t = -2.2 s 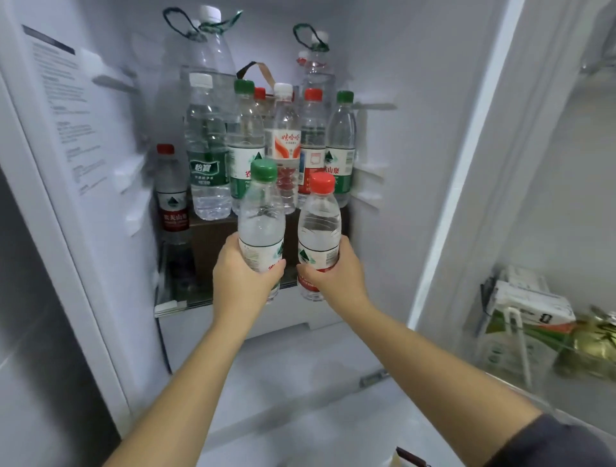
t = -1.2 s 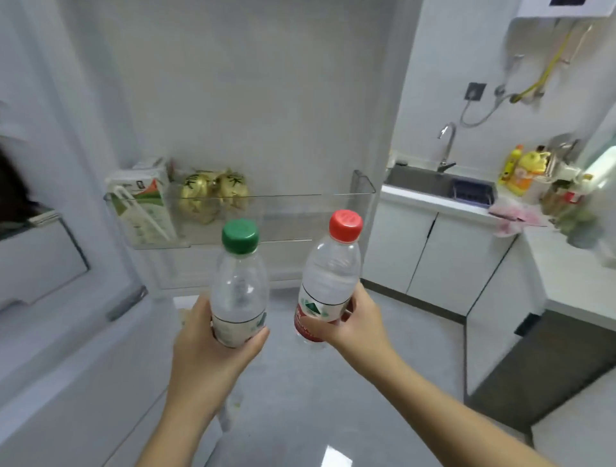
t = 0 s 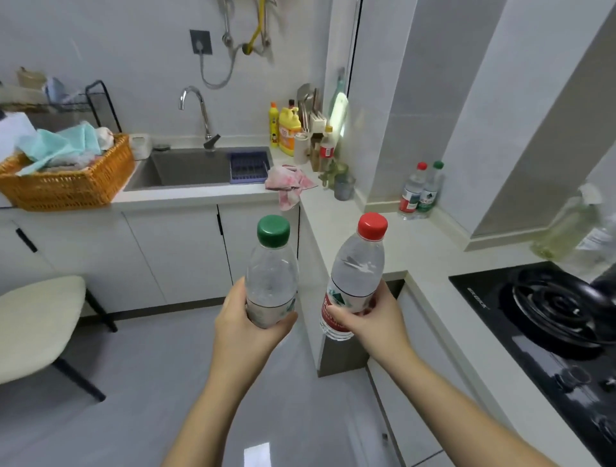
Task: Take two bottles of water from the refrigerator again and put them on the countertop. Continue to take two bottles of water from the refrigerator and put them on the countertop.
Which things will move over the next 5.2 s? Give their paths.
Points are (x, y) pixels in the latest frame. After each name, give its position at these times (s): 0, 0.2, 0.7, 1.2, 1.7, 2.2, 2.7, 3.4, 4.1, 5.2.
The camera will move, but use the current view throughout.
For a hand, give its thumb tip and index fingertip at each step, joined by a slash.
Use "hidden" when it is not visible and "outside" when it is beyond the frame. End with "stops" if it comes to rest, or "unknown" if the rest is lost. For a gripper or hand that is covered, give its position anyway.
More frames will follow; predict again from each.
green-capped water bottle: (271, 277) (316, 241) (379, 204) (381, 200) (379, 203) (380, 193) (382, 191) (383, 192) (383, 192) hidden
red-capped water bottle: (354, 275) (389, 251) (419, 206) (408, 200) (404, 206) (397, 194) (399, 190) (399, 191) (399, 191) hidden
left hand: (293, 319)/(272, 287) (330, 282)/(313, 256) (383, 233)/(373, 214) (384, 222)/(375, 212) (380, 227)/(372, 216) (382, 215)/(373, 207) (380, 215)/(372, 211) (374, 236)/(359, 217) (343, 263)/(313, 243) unknown
right hand: (326, 308)/(347, 278) (362, 281)/(381, 258) (399, 229)/(412, 216) (394, 222)/(403, 213) (390, 231)/(400, 226) (385, 221)/(398, 216) (389, 218)/(399, 217) (393, 232)/(399, 221) (355, 255)/(340, 232) unknown

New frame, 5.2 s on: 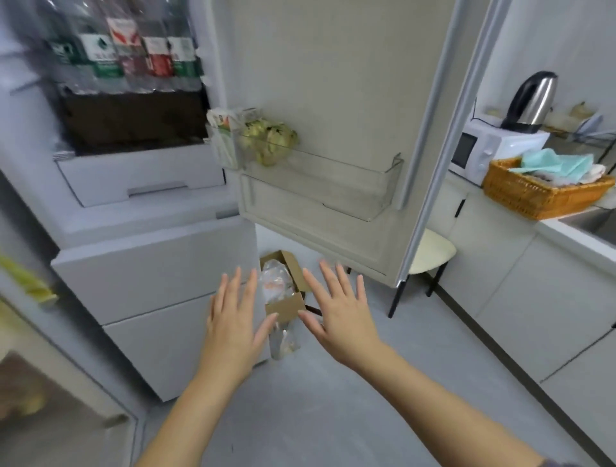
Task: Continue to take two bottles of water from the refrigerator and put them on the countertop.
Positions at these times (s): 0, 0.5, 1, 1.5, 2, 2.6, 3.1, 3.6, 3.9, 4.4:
white-capped bottle with dark green label: (60, 43) (60, 43) (60, 43) (60, 43) (63, 39) (103, 81) (130, 94) stops
red-capped water bottle: hidden hidden (32, 50) (32, 50) (32, 50) (32, 50) (32, 50) (32, 50) (57, 66) (49, 62)
left hand: (276, 312)/(252, 270) (183, 238)/(157, 212) (109, 153)/(84, 127) (65, 98)/(57, 81) (94, 76)/(71, 69) (125, 119)/(116, 105) (105, 132)/(101, 122) (58, 80)/(54, 63) (67, 63)/(63, 46) (55, 61)/(52, 50)
right hand: (300, 309)/(305, 271) (213, 232)/(211, 205) (143, 159)/(144, 131) (130, 105)/(124, 89) (131, 102)/(124, 89) (90, 65)/(103, 56) (118, 80)/(131, 69) (118, 82)/(129, 68) (122, 85)/(131, 70) (124, 86)/(131, 70)

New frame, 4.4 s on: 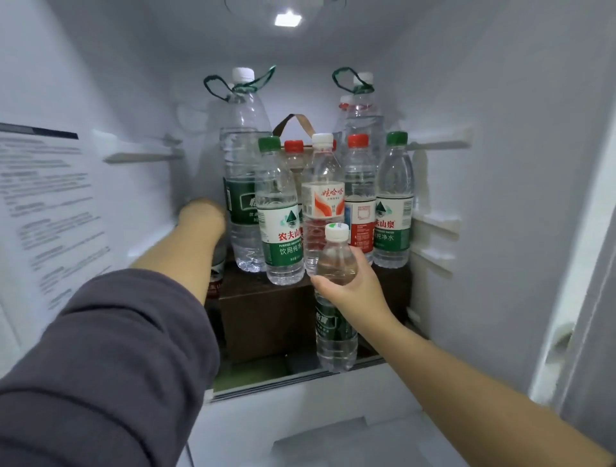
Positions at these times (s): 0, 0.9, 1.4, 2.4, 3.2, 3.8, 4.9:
white-capped bottle with dark green label: (337, 299) (342, 308) (340, 305) (338, 297) outside hidden hidden
red-capped water bottle: (218, 258) (251, 362) (282, 342) (263, 315) outside hidden hidden
left hand: (207, 230)/(206, 215) (253, 213)/(247, 213) (277, 240)/(269, 230) (302, 334)/(265, 320) outside unknown
right hand: (314, 279)/(326, 251) (311, 281)/(328, 250) (311, 278)/(329, 247) (318, 327)/(340, 297) outside unknown

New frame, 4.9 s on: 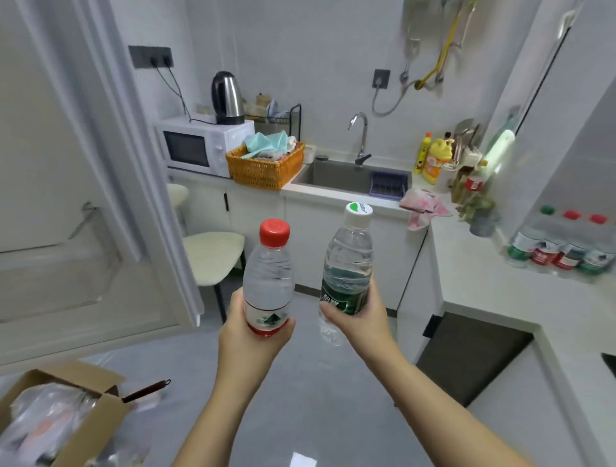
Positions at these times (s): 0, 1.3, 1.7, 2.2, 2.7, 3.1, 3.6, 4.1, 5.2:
white-capped bottle with dark green label: (346, 272) (553, 219) (565, 239) (560, 241) (575, 248) (609, 251) outside outside outside
red-capped water bottle: (269, 282) (503, 203) (528, 227) (527, 235) (540, 240) (576, 246) (582, 252) (592, 253) (595, 242)
left hand: (290, 322)/(266, 298) (495, 243)/(483, 231) (517, 263)/(508, 253) (518, 270)/(512, 259) (528, 275)/(523, 264) (568, 276)/(561, 264) (564, 283)/(551, 271) (575, 283)/(558, 275) (492, 268)/(479, 248)
right hand: (320, 306)/(338, 271) (519, 251)/(540, 238) (534, 271)/(551, 261) (527, 272)/(544, 265) (540, 281)/(558, 278) (573, 284)/(594, 277) (585, 284)/(601, 295) (593, 286)/(609, 296) (508, 270)/(509, 260)

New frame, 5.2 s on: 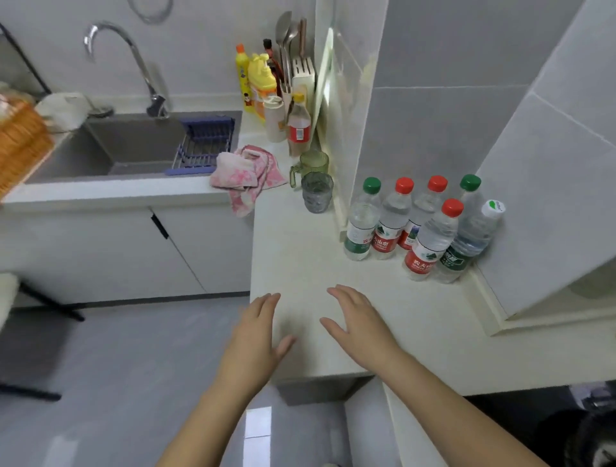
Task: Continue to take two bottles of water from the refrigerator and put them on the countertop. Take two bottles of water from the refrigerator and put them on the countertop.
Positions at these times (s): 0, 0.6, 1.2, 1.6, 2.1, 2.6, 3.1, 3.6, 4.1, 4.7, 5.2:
left hand: (294, 330)/(277, 290) outside unknown
right hand: (323, 315)/(330, 285) outside unknown

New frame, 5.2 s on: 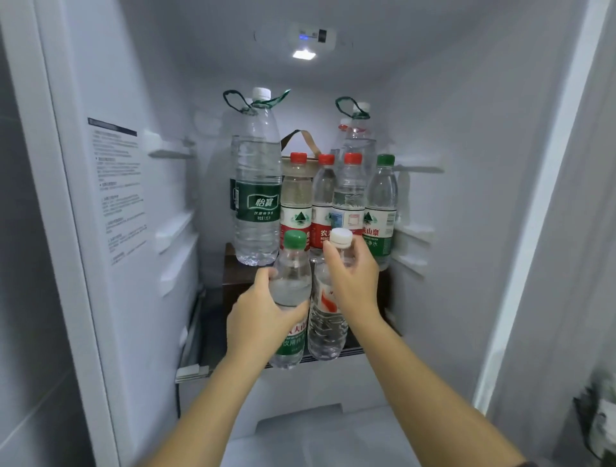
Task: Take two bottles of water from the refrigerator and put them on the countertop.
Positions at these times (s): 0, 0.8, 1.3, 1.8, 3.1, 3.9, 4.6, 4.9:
green-capped water bottle: (290, 299) (288, 297) (287, 294) (295, 295) outside hidden hidden hidden
white-capped bottle with red and white label: (331, 294) (329, 293) (330, 291) (365, 308) hidden hidden hidden hidden
left hand: (312, 297)/(280, 272) (307, 330)/(272, 302) (311, 340)/(288, 308) (313, 360)/(295, 318) unknown
right hand: (326, 244)/(329, 240) (319, 313)/(341, 281) (310, 345)/(319, 304) (331, 367)/(344, 324) unknown

